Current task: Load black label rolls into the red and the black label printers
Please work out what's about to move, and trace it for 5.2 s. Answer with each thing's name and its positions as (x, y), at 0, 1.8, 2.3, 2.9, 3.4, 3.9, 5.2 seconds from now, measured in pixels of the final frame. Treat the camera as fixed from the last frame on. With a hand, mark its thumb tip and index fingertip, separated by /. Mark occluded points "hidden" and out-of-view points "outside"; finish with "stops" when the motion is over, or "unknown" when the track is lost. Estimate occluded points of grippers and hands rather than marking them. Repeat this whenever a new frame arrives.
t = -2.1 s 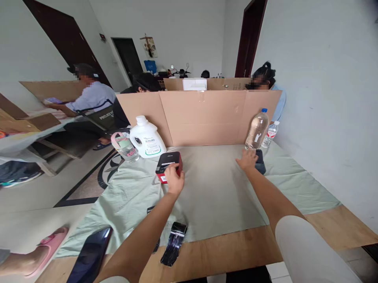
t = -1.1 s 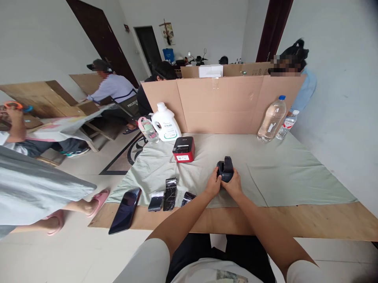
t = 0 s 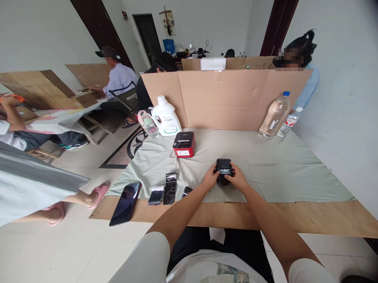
black label roll with long tail: hidden hidden hidden (226, 167) (225, 165) (224, 166) (165, 187)
right hand: (226, 175)/(230, 163) (228, 165)/(229, 160) (232, 159)/(232, 156) (236, 164)/(236, 163) (237, 170)/(235, 169) stops

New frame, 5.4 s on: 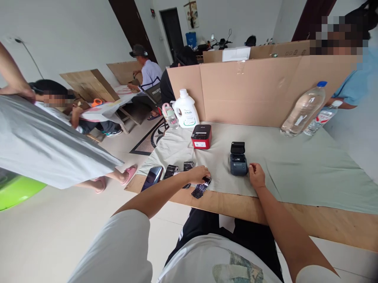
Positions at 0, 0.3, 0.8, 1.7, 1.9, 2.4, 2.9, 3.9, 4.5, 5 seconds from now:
black label roll with short tail: (201, 187) (217, 178) (238, 162) (240, 160) (243, 161) (239, 160) (239, 162) hidden hidden hidden
left hand: (204, 183)/(210, 180) (219, 172)/(221, 170) (239, 158)/(241, 155) (237, 152)/(240, 153) (240, 163)/(241, 161) (236, 151)/(237, 145) (235, 154)/(240, 147) (236, 164)/(240, 159) (236, 164)/(240, 159) (224, 161)/(227, 163)
right hand: (250, 165)/(249, 165) (250, 165)/(248, 165) (251, 165)/(249, 165) (249, 167)/(244, 165) (249, 167)/(245, 164) (243, 170)/(241, 166) (241, 170)/(238, 165) (246, 167)/(243, 159) (245, 167)/(243, 159) (229, 168)/(239, 156)

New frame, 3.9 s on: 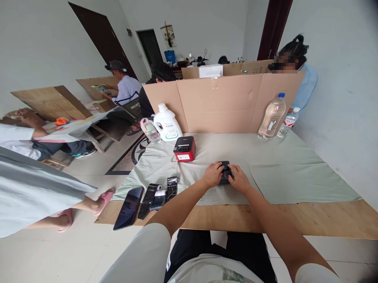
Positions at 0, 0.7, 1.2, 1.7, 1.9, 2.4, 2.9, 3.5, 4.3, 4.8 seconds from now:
black label printer: (225, 173) (225, 173) (221, 170) (256, 149) (267, 149) stops
red label printer: (185, 149) (185, 149) (185, 149) (185, 149) (185, 149) (184, 148) (191, 150) (226, 174) stops
left hand: (221, 173)/(225, 168) (221, 174)/(224, 168) (209, 172)/(213, 173) (231, 200)/(235, 188) (231, 201)/(235, 189) (177, 153)/(175, 150) (180, 147)/(184, 146) (216, 181)/(214, 173) (215, 177)/(219, 165) (215, 175)/(218, 162)
right hand: (230, 175)/(227, 167) (230, 175)/(227, 167) (214, 178)/(223, 165) (250, 154)/(260, 147) (260, 152)/(272, 147) (216, 154)/(218, 146) unknown

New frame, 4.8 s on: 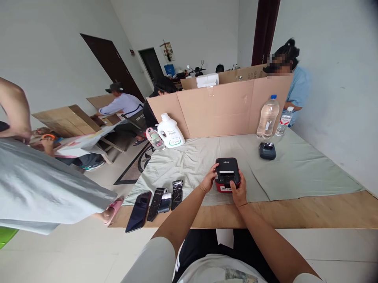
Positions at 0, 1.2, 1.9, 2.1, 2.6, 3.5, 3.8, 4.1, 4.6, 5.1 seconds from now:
black label roll with long tail: (177, 194) (177, 194) (177, 194) (177, 194) (176, 193) (226, 176) (226, 176) (225, 177) (226, 173) (225, 177)
black label roll with long tail: hidden (225, 176) (219, 177) (170, 186) (169, 187) (166, 189) stops
left hand: (217, 175)/(219, 163) (226, 171)/(229, 169) (210, 172)/(213, 168) (172, 179)/(176, 175) (177, 185)/(181, 180) (227, 171)/(231, 168) (227, 173)/(228, 170) (228, 172)/(229, 169) (225, 154)/(229, 150) (222, 167)/(228, 162)
right hand: (232, 181)/(239, 171) (234, 182)/(239, 171) (235, 182)/(239, 171) (234, 182)/(239, 171) (233, 182)/(239, 171) (232, 181)/(239, 171) (234, 181)/(239, 171) (228, 185)/(235, 173) (229, 185)/(229, 180) (230, 186)/(229, 183)

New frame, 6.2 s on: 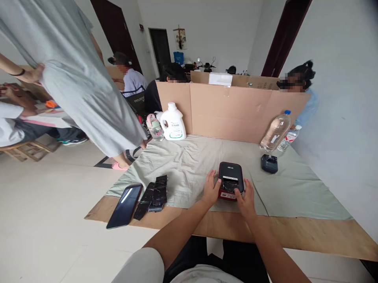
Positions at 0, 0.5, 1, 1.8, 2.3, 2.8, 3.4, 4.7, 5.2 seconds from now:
black label printer: (269, 164) (269, 164) (269, 164) (262, 165) (226, 174) (227, 176) stops
red label printer: (230, 180) (204, 154) (182, 151) stops
left hand: (220, 180)/(218, 172) (196, 151)/(195, 148) (174, 148)/(174, 148) (231, 211)/(236, 200) (222, 205)/(227, 203) (219, 197)/(224, 192) (219, 177)/(220, 174) stops
right hand: (236, 189)/(242, 178) (208, 155)/(210, 151) unknown

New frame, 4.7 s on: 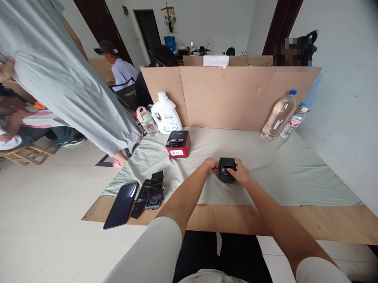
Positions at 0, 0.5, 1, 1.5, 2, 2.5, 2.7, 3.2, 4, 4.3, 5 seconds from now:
black label roll with short tail: hidden hidden (225, 165) (226, 166) (228, 166) (166, 199) (172, 201) (172, 201) (172, 201) hidden hidden
black label roll with white core: (153, 204) (153, 204) (153, 204) (153, 204) (153, 204) (153, 204) (154, 202) (157, 196) (230, 165) stops
left hand: (221, 167)/(221, 167) (220, 167)/(219, 167) (219, 164)/(219, 162) (227, 167)/(228, 163) (225, 160)/(222, 154) (170, 191)/(172, 187) (163, 188)/(166, 188) (155, 193)/(161, 187) (229, 165)/(231, 161) (230, 165)/(230, 161) (230, 156)/(231, 155)
right hand: (229, 168)/(234, 158) (230, 165)/(227, 162) (227, 164)/(228, 158) (225, 181)/(236, 166) (225, 182)/(236, 166) (224, 182)/(236, 166) (225, 182)/(236, 166) (225, 181)/(236, 166) (232, 178)/(232, 171) stops

